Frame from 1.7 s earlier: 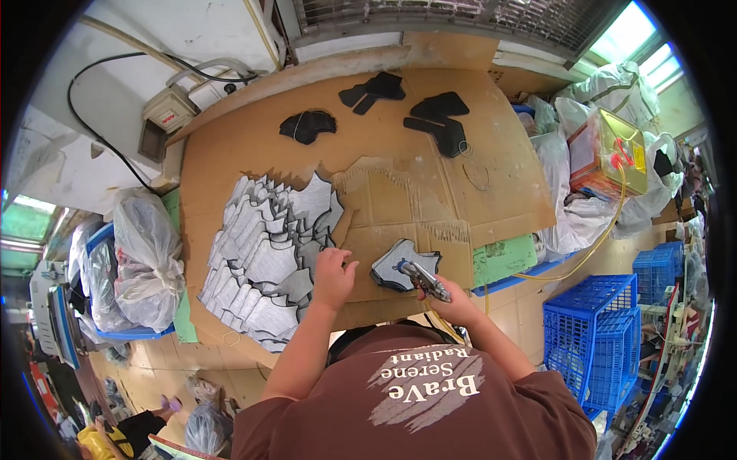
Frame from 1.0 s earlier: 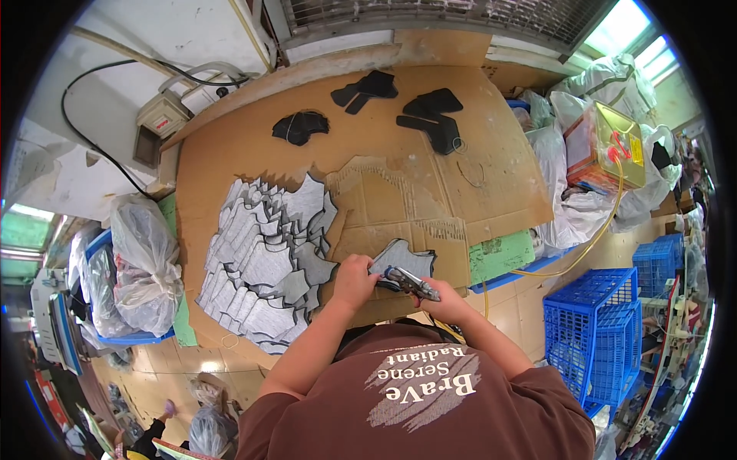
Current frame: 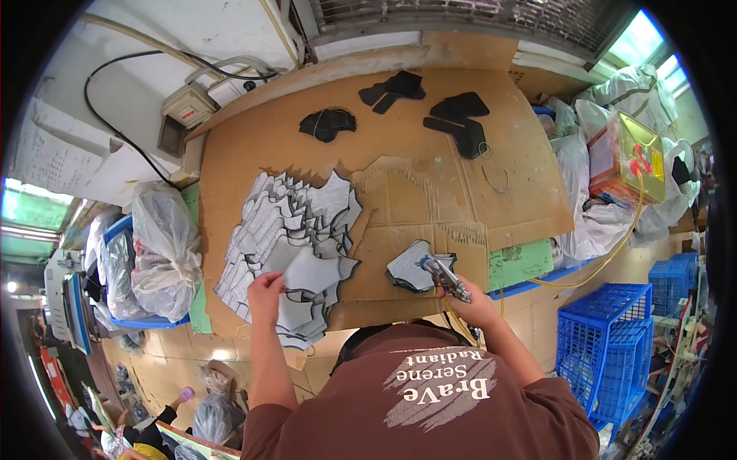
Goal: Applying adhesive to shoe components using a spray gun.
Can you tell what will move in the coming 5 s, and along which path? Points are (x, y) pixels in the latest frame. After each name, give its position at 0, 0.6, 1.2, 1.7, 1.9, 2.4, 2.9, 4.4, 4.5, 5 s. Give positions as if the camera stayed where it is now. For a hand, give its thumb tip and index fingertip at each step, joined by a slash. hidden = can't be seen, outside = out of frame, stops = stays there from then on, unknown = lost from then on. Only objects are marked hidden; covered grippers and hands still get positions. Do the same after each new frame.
gray fabric shoe piece: (316, 270) (293, 267) (293, 267) (293, 267) hidden hidden hidden hidden hidden hidden
gray fabric shoe piece: (413, 264) (419, 263) (414, 265) (396, 261) (314, 273) (299, 282) stops
gray fabric shoe piece: hidden hidden hidden hidden (415, 264) (419, 263) (416, 265) (251, 277) stops
left hand: (282, 279)/(282, 275) (395, 278)/(388, 263) (395, 278)/(389, 264) (359, 270)/(357, 266) (287, 287)/(281, 280) (395, 283)/(389, 269) (395, 281)/(387, 268) (344, 275)/(340, 270) (381, 277)/(374, 264) (394, 279)/(389, 267)
right hand: (450, 304)/(443, 293) (437, 303)/(434, 297) (444, 297)/(441, 289) (451, 301)/(445, 291) (445, 303)/(440, 295) (439, 306)/(432, 297) (444, 301)/(440, 294) (439, 304)/(435, 297) stops

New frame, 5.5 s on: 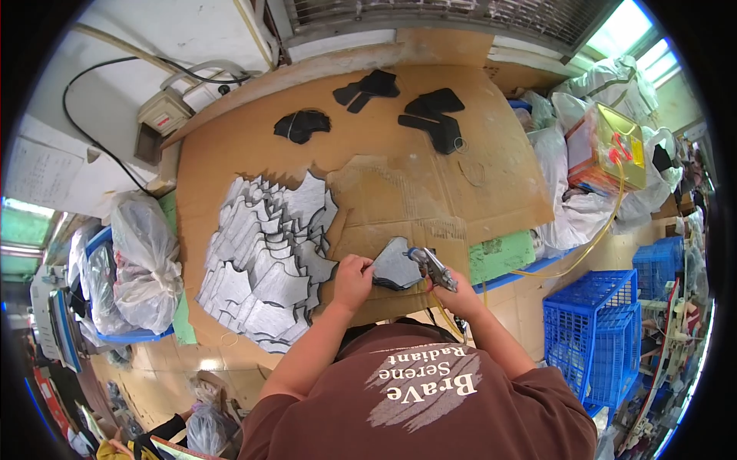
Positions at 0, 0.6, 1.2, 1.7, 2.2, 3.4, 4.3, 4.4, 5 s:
metal spray gun: (434, 269) (422, 277) (415, 283) (419, 278) (430, 271) (415, 281) (430, 272) (429, 273) (422, 278)
gray fabric shoe piece: (396, 264) (249, 290) (247, 293) (247, 293) (247, 293) hidden hidden hidden hidden
gray fabric shoe piece: hidden (397, 262) (400, 259) (400, 261) (383, 266) (260, 308) (260, 308) (260, 308) hidden
gray fabric shoe piece: hidden hidden hidden hidden hidden (402, 260) (390, 266) (363, 270) (275, 315)
left hand: (374, 272)/(369, 265) (228, 298)/(226, 294) (377, 279)/(369, 264) (379, 280)/(373, 264) (353, 274)/(352, 268) (380, 280)/(370, 265) (360, 273)/(358, 272) (332, 281)/(330, 280) (258, 309)/(255, 307)
right hand: (436, 292)/(430, 283) (429, 299)/(422, 291) (420, 304)/(416, 298) (421, 299)/(418, 294) (433, 294)/(425, 282) (420, 302)/(416, 296) (433, 296)/(425, 285) (433, 296)/(426, 286) (427, 298)/(420, 291)

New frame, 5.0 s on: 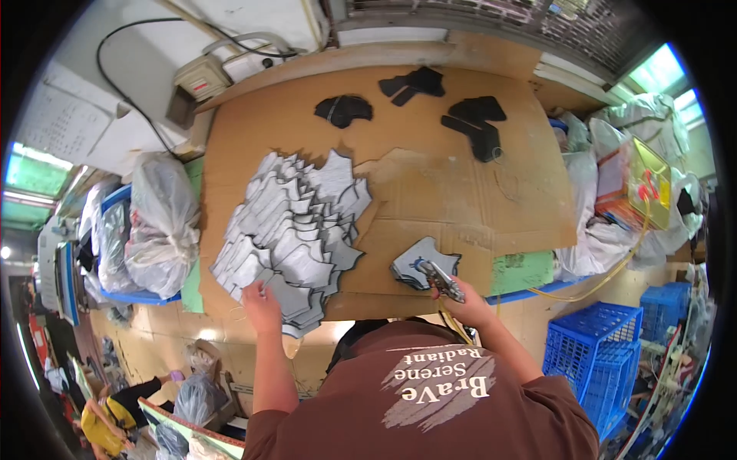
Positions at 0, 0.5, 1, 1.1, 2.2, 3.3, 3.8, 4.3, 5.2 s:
gray fabric shoe piece: (421, 261) (426, 260) (419, 263) (419, 263) (327, 176) (344, 194) stops
left hand: (272, 289)/(269, 286) (398, 270)/(396, 259) (394, 265)/(395, 260) (393, 264)/(395, 259) (312, 164)/(309, 161) (394, 268)/(391, 256) (397, 275)/(396, 261) (396, 273)/(394, 262) (392, 266)/(394, 258)

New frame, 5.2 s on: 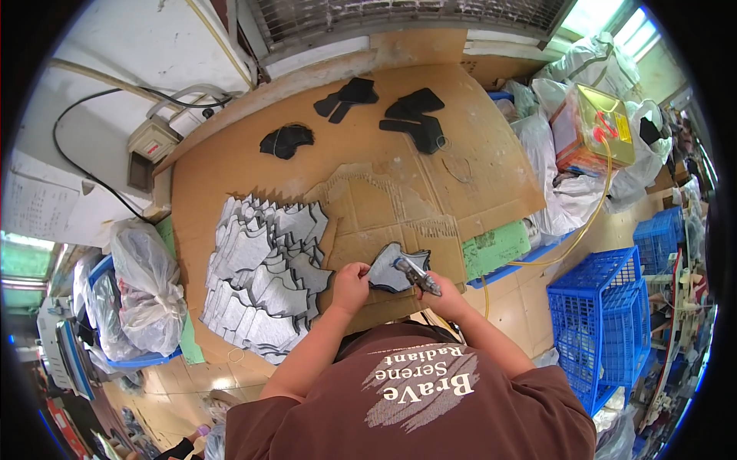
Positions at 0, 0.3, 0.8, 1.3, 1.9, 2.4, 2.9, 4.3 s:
gray fabric shoe piece: (389, 268) (365, 267) (258, 257) (256, 264) (256, 264) (256, 264) hidden hidden
gray fabric shoe piece: hidden hidden (391, 266) (396, 264) (391, 268) (325, 263) (267, 271) hidden
gray fabric shoe piece: hidden hidden hidden hidden hidden (394, 264) (394, 264) (287, 279)
left hand: (365, 278)/(366, 270) (330, 276)/(331, 269) (265, 273)/(260, 264) (372, 281)/(367, 269) (371, 279)/(366, 269) (292, 278)/(292, 271) (363, 282)/(355, 269) (263, 290)/(260, 286)

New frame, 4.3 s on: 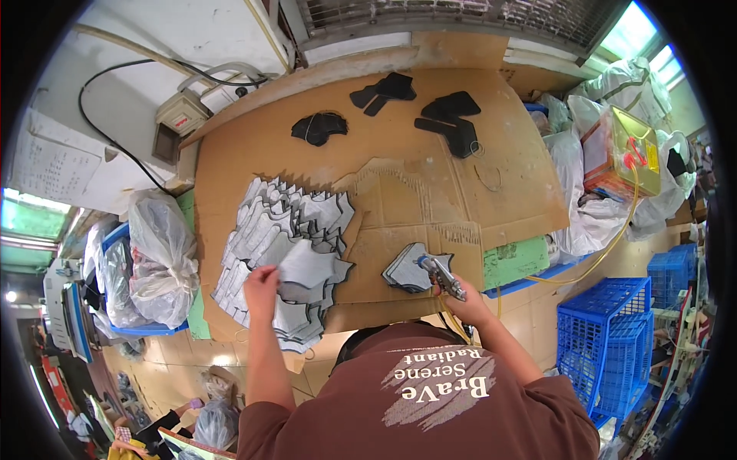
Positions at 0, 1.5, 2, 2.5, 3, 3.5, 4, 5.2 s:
gray fabric shoe piece: (305, 266) (289, 266) hidden hidden hidden hidden hidden hidden
gray fabric shoe piece: (410, 266) (413, 267) (320, 276) (291, 283) (291, 283) (291, 283) hidden hidden
gray fabric shoe piece: hidden hidden (413, 265) (413, 265) (417, 264) (414, 266) (287, 287) (263, 292)
left hand: (279, 273)/(277, 269) (391, 278)/(388, 274) (291, 287)/(291, 282) (387, 284)/(379, 273) (396, 281)/(388, 271) (395, 277)/(391, 271) (261, 299)/(259, 296) (396, 282)/(387, 269)

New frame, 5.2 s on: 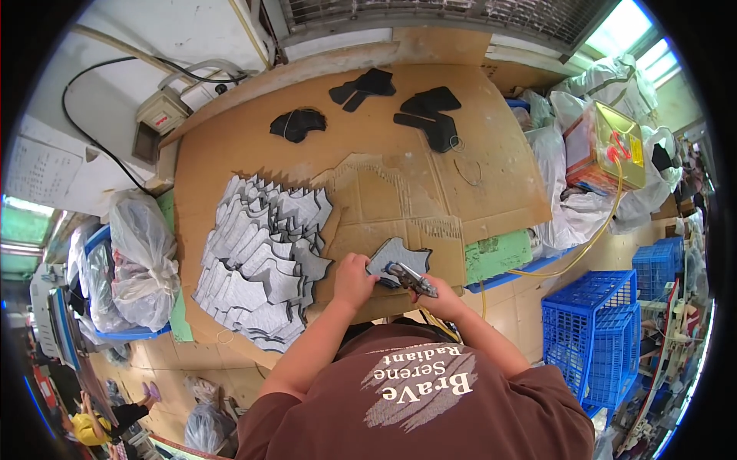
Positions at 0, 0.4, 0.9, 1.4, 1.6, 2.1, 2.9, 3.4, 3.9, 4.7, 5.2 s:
metal spray gun: (411, 278) (429, 268) (422, 277) (410, 281) (409, 282) (413, 278) (426, 274) (418, 275) (411, 279) (426, 267) (420, 272)
gray fabric shoe piece: (396, 260) (393, 263) (277, 288) (258, 302) (258, 302) (258, 302) (258, 302) hidden hidden hidden hidden
gray fabric shoe piece: hidden hidden (392, 261) (392, 261) (395, 259) (394, 259) (358, 260) (250, 296) (252, 300) (252, 300) hidden
gray fabric shoe piece: hidden hidden hidden hidden hidden hidden (390, 262) (390, 262) (393, 259) (389, 264) (263, 268)
left hand: (376, 279)/(367, 266) (373, 274)/(367, 266) (258, 304)/(250, 300) (319, 287)/(313, 280) (373, 278)/(365, 267) (374, 279)/(367, 268) (332, 280)/(330, 277) (249, 307)/(247, 304) (369, 276)/(363, 264) (366, 271)/(363, 264) (242, 282)/(241, 280)
right hand: (415, 299)/(412, 293) (429, 288)/(425, 280) (427, 298)/(416, 285) (416, 302)/(412, 295) (414, 302)/(410, 296) (416, 299)/(411, 293) (429, 296)/(421, 286) (422, 295)/(414, 287) (414, 299)/(411, 294) (428, 289)/(421, 281) (427, 295)/(418, 285)

